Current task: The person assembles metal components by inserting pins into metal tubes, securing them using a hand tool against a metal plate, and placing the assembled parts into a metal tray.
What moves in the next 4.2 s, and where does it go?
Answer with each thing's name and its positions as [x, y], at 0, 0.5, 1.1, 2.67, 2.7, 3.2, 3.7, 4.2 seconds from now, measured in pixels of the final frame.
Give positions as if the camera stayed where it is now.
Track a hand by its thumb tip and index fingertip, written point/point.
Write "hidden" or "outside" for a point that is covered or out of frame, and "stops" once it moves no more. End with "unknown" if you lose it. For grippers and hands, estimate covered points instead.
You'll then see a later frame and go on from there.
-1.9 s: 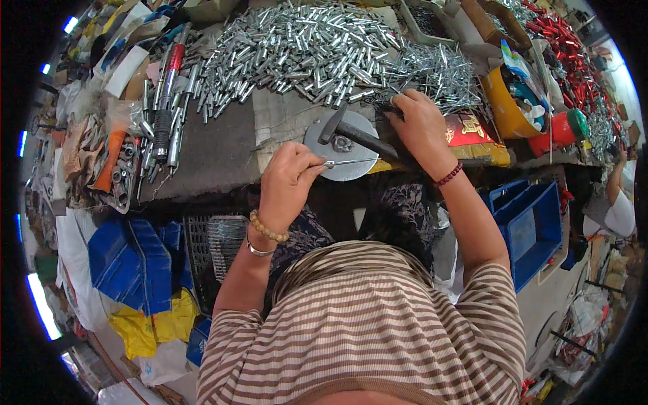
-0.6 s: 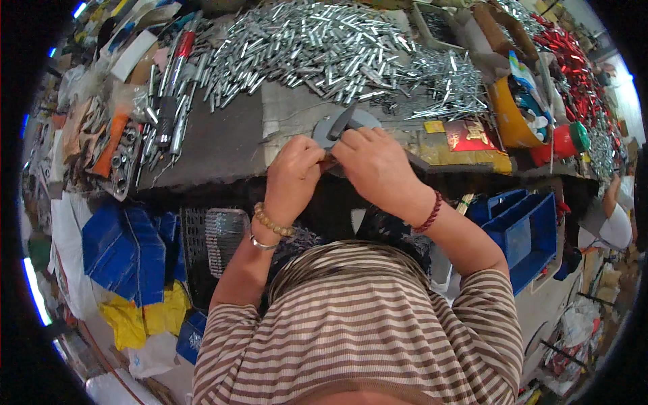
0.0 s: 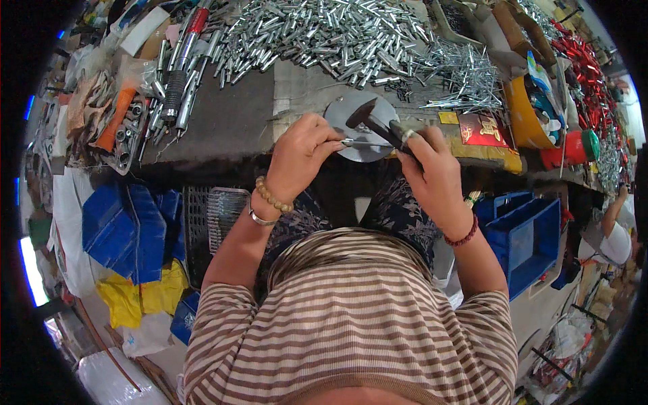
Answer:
dark-handled hammer: [385, 131] [378, 121] [388, 120] [388, 120] [388, 120] [388, 120] [388, 127] [381, 117]
thin metal pin: [371, 144] [372, 145] [357, 174] hidden hidden hidden hidden hidden
short silver metal tube: hidden hidden hidden hidden hidden hidden [253, 75] [303, 113]
left hand: [339, 147]/[337, 139] [335, 147]/[335, 141] [337, 159]/[330, 129] [205, 231]/[204, 230] [198, 229]/[198, 228] [266, 76]/[256, 68] [261, 78]/[255, 66] [308, 118]/[306, 107]
right hand: [401, 160]/[401, 142] [399, 146]/[395, 129] [363, 193]/[369, 187] [338, 216]/[337, 207] [337, 217]/[335, 207] [337, 215]/[338, 202] [414, 160]/[420, 149] [437, 110]/[433, 104]

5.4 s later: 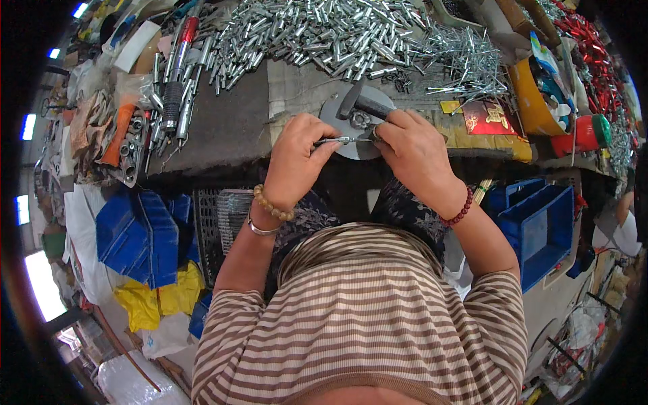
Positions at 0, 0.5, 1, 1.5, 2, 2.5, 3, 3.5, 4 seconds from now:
dark-handled hammer: [377, 109] [377, 109] [377, 109] [377, 109] [377, 109] [377, 109] [386, 122] stops
short silver metal tube: [333, 140] [338, 141] [339, 141] [342, 141] [343, 141] [342, 141] [342, 141] [343, 135] [339, 152]
thin metal pin: [363, 141] [361, 141] [368, 141] [375, 140] [374, 141] [373, 141] [372, 142] [368, 135] [362, 162]
right hand: [384, 144]/[384, 138] [381, 145]/[377, 141] [422, 103]/[424, 93] [393, 115]/[395, 105] [356, 137]/[361, 127] [355, 143]/[355, 134] [403, 141]/[401, 126] [405, 149]/[395, 133] [378, 172]/[386, 163]

